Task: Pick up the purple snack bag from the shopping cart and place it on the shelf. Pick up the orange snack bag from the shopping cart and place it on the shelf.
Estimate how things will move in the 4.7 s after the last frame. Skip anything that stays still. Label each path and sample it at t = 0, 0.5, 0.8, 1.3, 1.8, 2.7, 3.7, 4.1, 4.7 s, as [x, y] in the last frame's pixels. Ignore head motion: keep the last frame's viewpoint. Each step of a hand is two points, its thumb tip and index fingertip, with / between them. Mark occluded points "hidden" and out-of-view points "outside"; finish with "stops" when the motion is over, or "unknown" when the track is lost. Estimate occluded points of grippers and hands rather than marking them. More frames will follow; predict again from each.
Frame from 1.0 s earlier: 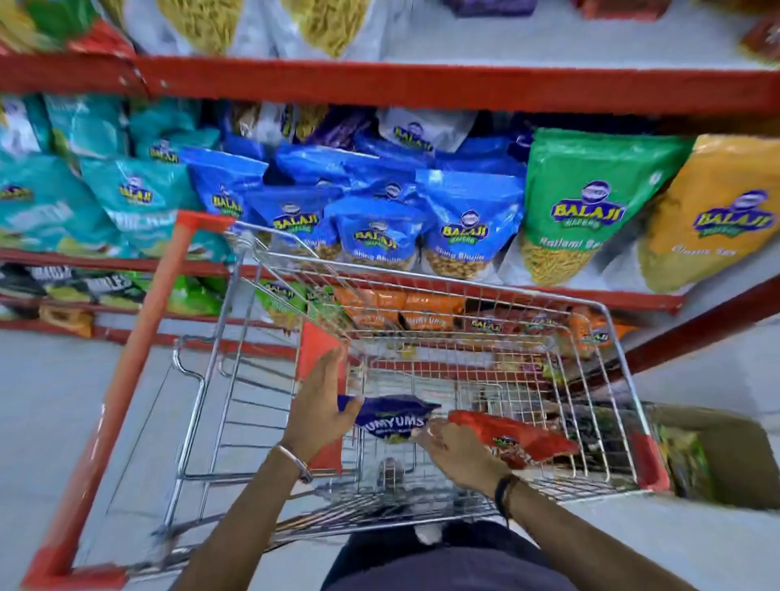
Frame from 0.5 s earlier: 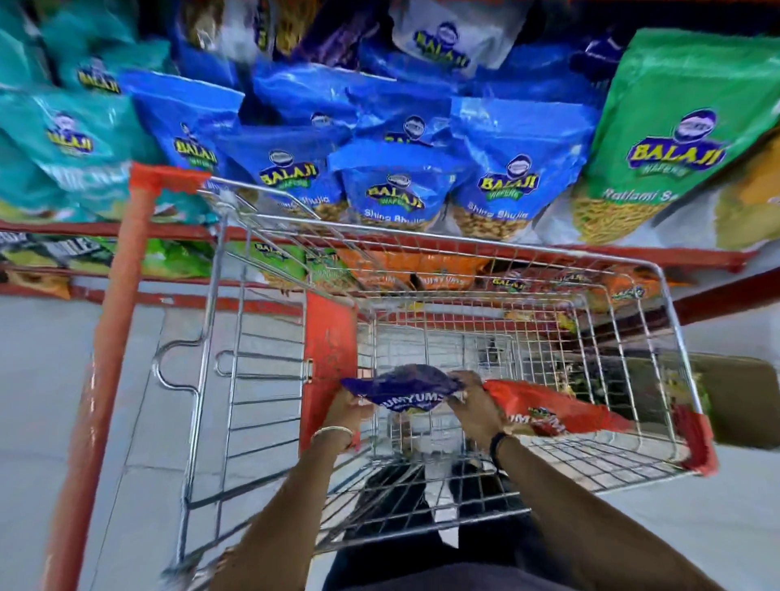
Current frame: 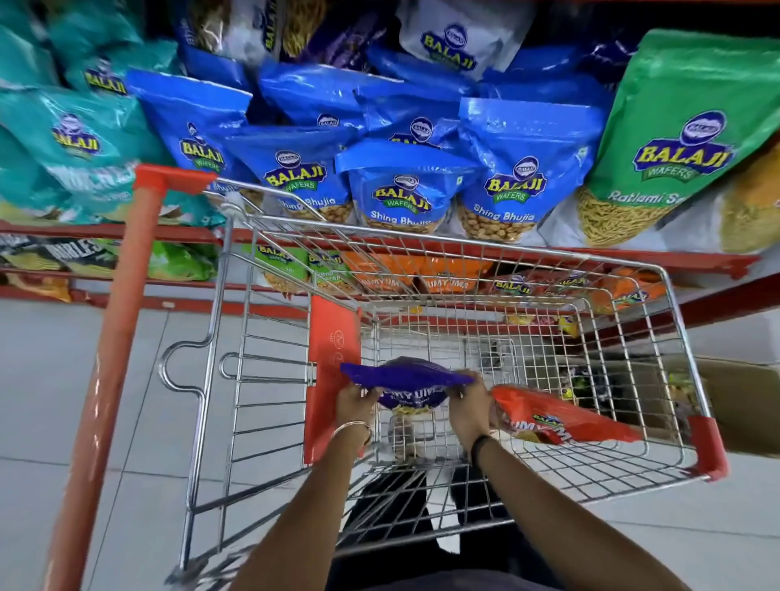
purple Numyums snack bag: [408, 385] [450, 306] outside outside outside outside outside stops
orange Numyums snack bag: [558, 418] [558, 418] [558, 418] hidden hidden hidden [536, 415] [526, 399] outside
left hand: [381, 394]/[379, 386] [393, 301]/[386, 294] outside outside outside outside [503, 432]/[501, 395] [497, 393]/[502, 393] [658, 228]/[663, 213]
right hand: [453, 393]/[448, 378] [508, 306]/[527, 307] outside unknown

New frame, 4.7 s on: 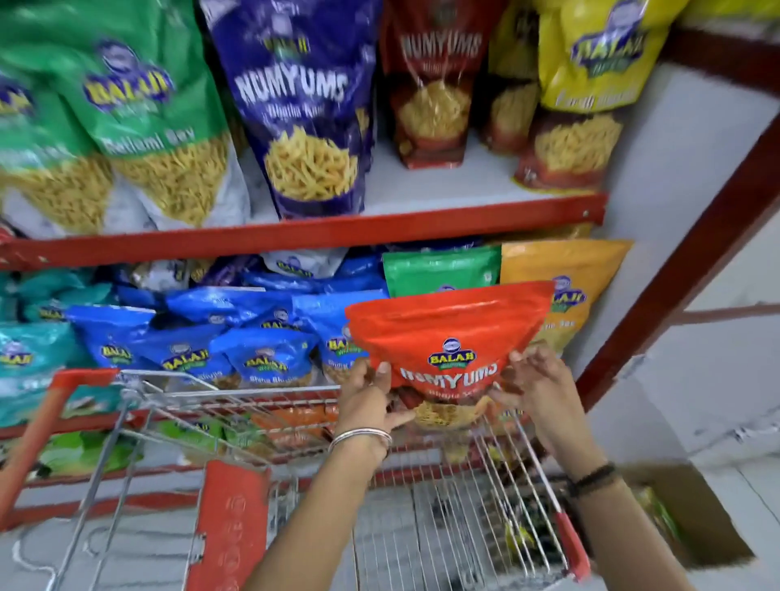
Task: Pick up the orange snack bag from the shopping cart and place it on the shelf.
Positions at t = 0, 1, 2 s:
orange Numyums snack bag: [450, 353] [466, 62] [465, 84]
left hand: [387, 362]/[392, 352] [408, 62]/[413, 62] [392, 120]/[415, 132]
right hand: [510, 353]/[518, 365] [521, 69]/[520, 74] [550, 111]/[493, 144]

